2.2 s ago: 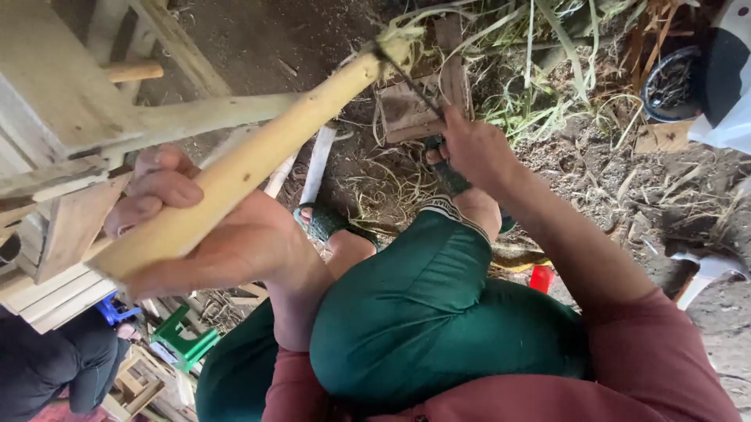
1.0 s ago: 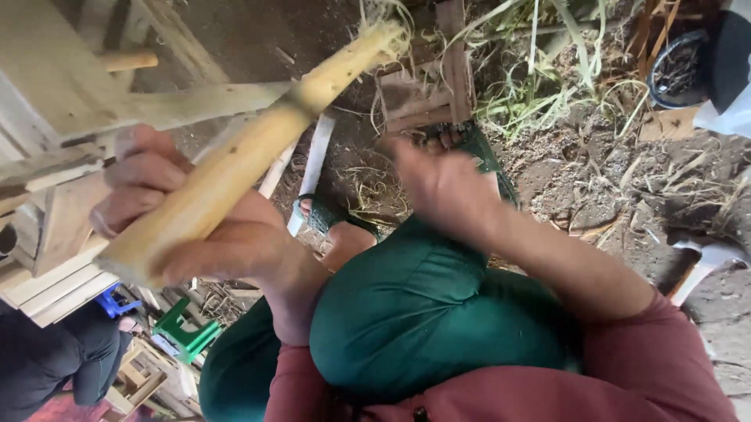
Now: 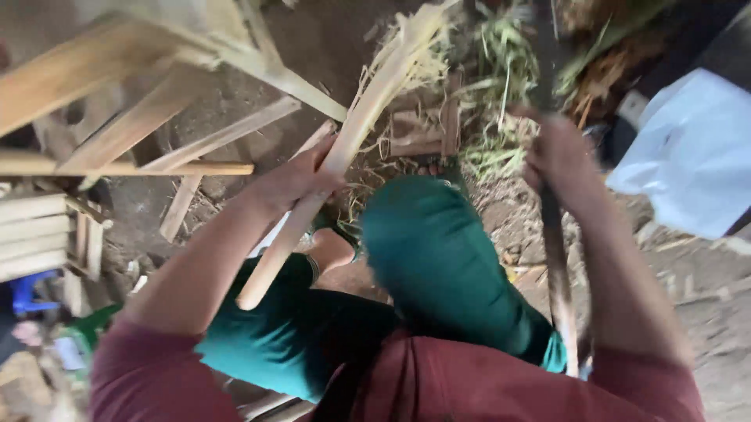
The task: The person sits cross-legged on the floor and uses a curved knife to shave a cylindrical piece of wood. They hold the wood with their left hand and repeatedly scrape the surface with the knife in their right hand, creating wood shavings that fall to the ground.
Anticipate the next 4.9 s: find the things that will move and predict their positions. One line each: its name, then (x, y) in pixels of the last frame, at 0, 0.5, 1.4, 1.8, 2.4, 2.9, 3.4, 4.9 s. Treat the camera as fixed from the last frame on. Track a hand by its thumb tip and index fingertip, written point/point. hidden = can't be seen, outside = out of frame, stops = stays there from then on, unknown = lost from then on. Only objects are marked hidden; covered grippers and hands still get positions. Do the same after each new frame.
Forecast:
peeled wooden stick: (340, 158) (289, 225) (241, 227) (240, 228) (225, 233) (194, 243) (212, 243) (228, 258)
curved knife: (548, 182) (366, 285) (353, 257) (321, 285) (360, 276) (446, 232) (351, 277) (341, 287)
left hand: (345, 189)/(344, 135) (271, 261)/(286, 229) (256, 250)/(267, 215) (268, 229)/(269, 217) (240, 218)/(247, 202) (203, 228)/(208, 215) (263, 242)/(247, 232) (268, 269)/(267, 223)
right hand: (541, 130)/(519, 113) (361, 281)/(347, 288) (336, 241)/(336, 244) (308, 271)/(318, 290) (338, 251)/(361, 280) (430, 187)/(422, 201) (330, 257)/(350, 275) (329, 277)/(349, 293)

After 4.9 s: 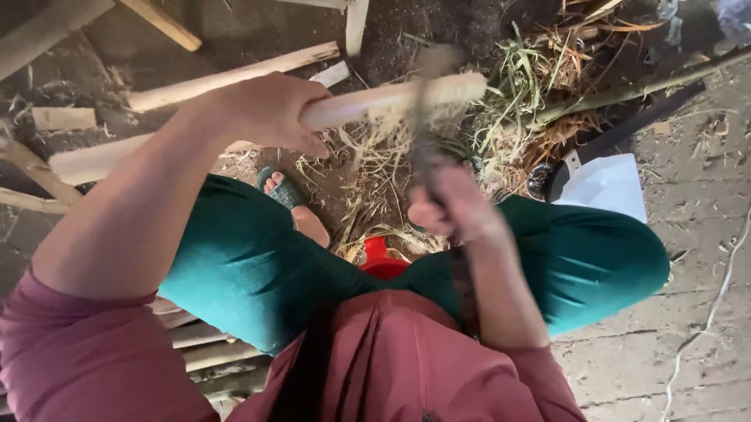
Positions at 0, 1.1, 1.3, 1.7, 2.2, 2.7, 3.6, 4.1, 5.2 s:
peeled wooden stick: (272, 124) (359, 118) (350, 127) (345, 124) (312, 123) (300, 122) (313, 133) (321, 127) (279, 120)
curved knife: (437, 193) (390, 205) (423, 189) (414, 197) (450, 191) (457, 198) (469, 195) (425, 199) (506, 197)
left hand: (327, 156)/(332, 110) (318, 135)/(328, 124) (321, 143)/(338, 132) (322, 142)/(333, 130) (302, 147)/(310, 129) (294, 149)/(299, 112) (303, 161)/(313, 131) (309, 155)/(319, 127) (282, 140)/(284, 117)
right hand: (434, 179)/(434, 204) (382, 182)/(380, 150) (418, 159)/(393, 167) (410, 176)/(406, 200) (441, 141)/(428, 159) (452, 151)/(444, 152) (459, 152)/(450, 155) (417, 171)/(398, 157) (507, 153)/(501, 130)

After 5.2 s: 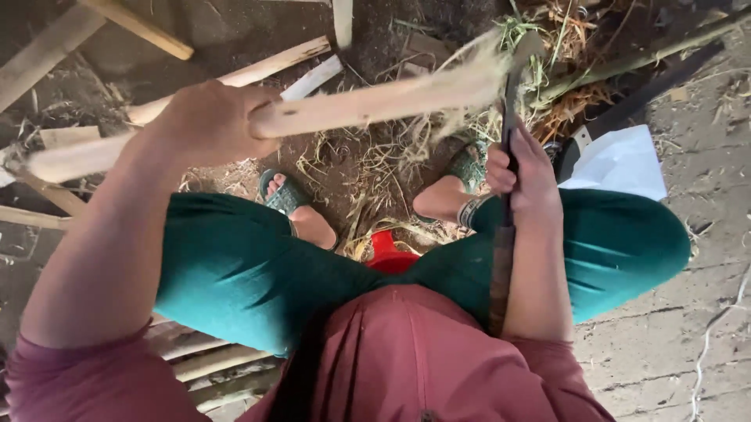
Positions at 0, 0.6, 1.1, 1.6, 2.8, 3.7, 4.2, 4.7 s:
peeled wooden stick: (268, 122) (228, 127) (234, 129) (250, 140) (274, 147) (218, 121) (217, 98) (260, 133)
curved knife: (508, 182) (424, 186) (471, 177) (425, 191) (391, 205) (428, 188) (426, 189) (487, 179)
left hand: (271, 142)/(273, 118) (267, 141)/(271, 123) (272, 149)/(272, 131) (303, 150)/(319, 121) (309, 152)/(320, 124) (271, 110)/(291, 100) (280, 90)/(299, 76) (287, 154)/(288, 97)
right hand: (506, 136)/(499, 112) (410, 156)/(377, 146) (470, 138)/(471, 117) (417, 157)/(407, 140) (388, 176)/(375, 144) (419, 161)/(421, 132) (420, 155)/(415, 124) (487, 148)/(470, 125)

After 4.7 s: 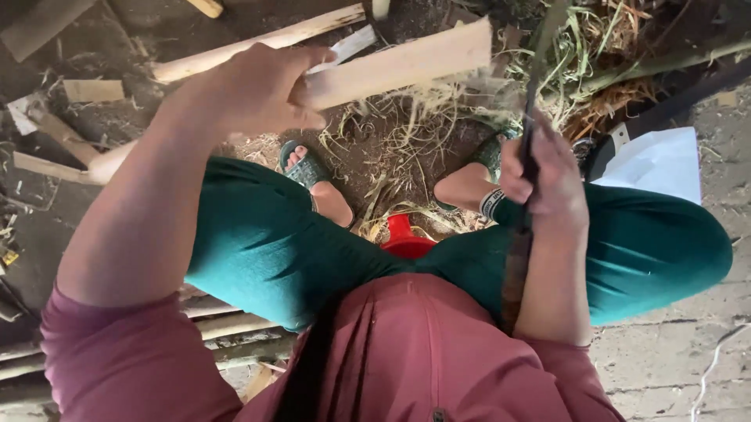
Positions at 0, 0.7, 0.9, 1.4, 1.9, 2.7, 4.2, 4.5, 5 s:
peeled wooden stick: (293, 100) (336, 106) (287, 102) (282, 108) (257, 111) (248, 111) (272, 98) (266, 83) (307, 114)
curved knife: (528, 168) (450, 171) (446, 169) (466, 165) (499, 168) (495, 167) (522, 168) (496, 169) (400, 190)
left hand: (319, 124)/(325, 63) (376, 131)/(379, 108) (352, 131)/(365, 103) (347, 129)/(340, 111) (317, 133)/(334, 96) (306, 142)/(314, 123) (300, 127)/(323, 97) (303, 102)/(307, 65) (348, 148)/(370, 120)
right hand: (533, 134)/(516, 108) (442, 130)/(424, 128) (436, 134)/(421, 135) (450, 136)/(453, 163) (488, 131)/(486, 142) (482, 128)/(474, 153) (524, 137)/(539, 88) (497, 138)/(522, 81) (396, 172)/(385, 135)

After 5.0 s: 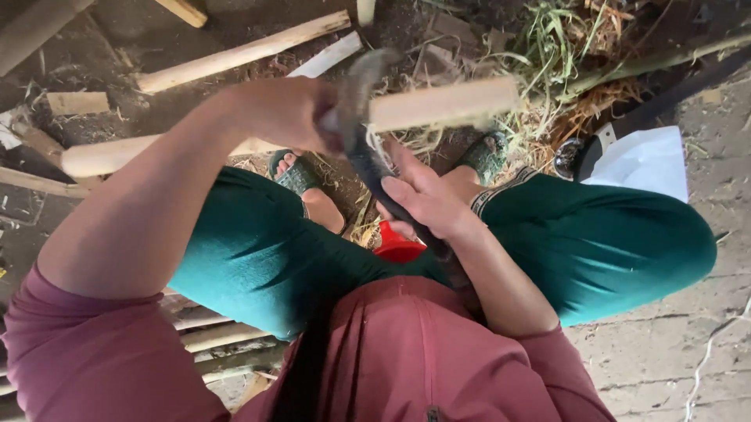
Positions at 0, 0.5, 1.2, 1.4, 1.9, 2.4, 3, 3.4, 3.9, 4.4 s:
peeled wooden stick: (291, 127) (265, 126) (289, 137) (296, 134) (279, 138) (280, 134) (295, 115) (300, 132) (291, 120) (267, 135)
curved knife: (387, 199) (498, 176) (390, 199) (386, 196) (462, 178) (422, 195) (527, 160) (397, 197) (440, 187) (490, 181)
left hand: (334, 159)/(355, 130) (319, 148)/(325, 123) (343, 165)/(353, 157) (346, 155)/(339, 157) (332, 158)/(358, 121) (328, 152)/(351, 134) (334, 132)/(358, 111) (343, 153)/(380, 115) (338, 126)/(359, 107) (319, 150)/(346, 116)
right hand: (383, 182)/(371, 144) (500, 155)/(482, 144) (401, 186)/(389, 205) (390, 187)/(377, 195) (467, 163)/(450, 189) (420, 189)/(442, 113) (526, 135)/(542, 88) (394, 178)/(389, 179) (441, 181)/(423, 165) (502, 138)/(478, 116)

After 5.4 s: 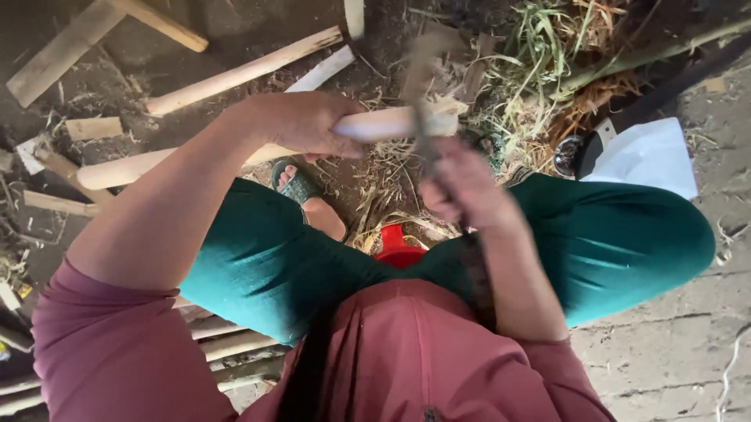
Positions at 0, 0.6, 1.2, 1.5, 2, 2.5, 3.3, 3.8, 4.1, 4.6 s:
peeled wooden stick: (272, 143) (236, 153) (204, 167) (208, 169) (236, 149) (242, 158) (279, 165) (275, 140) (258, 110) (314, 112)
curved knife: (444, 188) (443, 188) (424, 198) (425, 188) (457, 197) (449, 192) (469, 208) (506, 186) (499, 182) (486, 189)
left hand: (355, 158)/(358, 131) (342, 164)/(341, 131) (325, 173)/(327, 132) (332, 173)/(325, 135) (335, 136)/(328, 118) (343, 148)/(328, 155) (332, 163)/(330, 184) (308, 144)/(302, 155) (312, 121)/(304, 68) (309, 97)/(291, 71)
right hand: (443, 160)/(429, 139) (447, 156)/(431, 141) (416, 173)/(413, 116) (421, 163)/(425, 118) (456, 187)/(423, 154) (459, 148)/(444, 182) (494, 174)/(426, 181) (501, 142)/(487, 153) (505, 139)/(536, 105) (478, 145)/(480, 111)

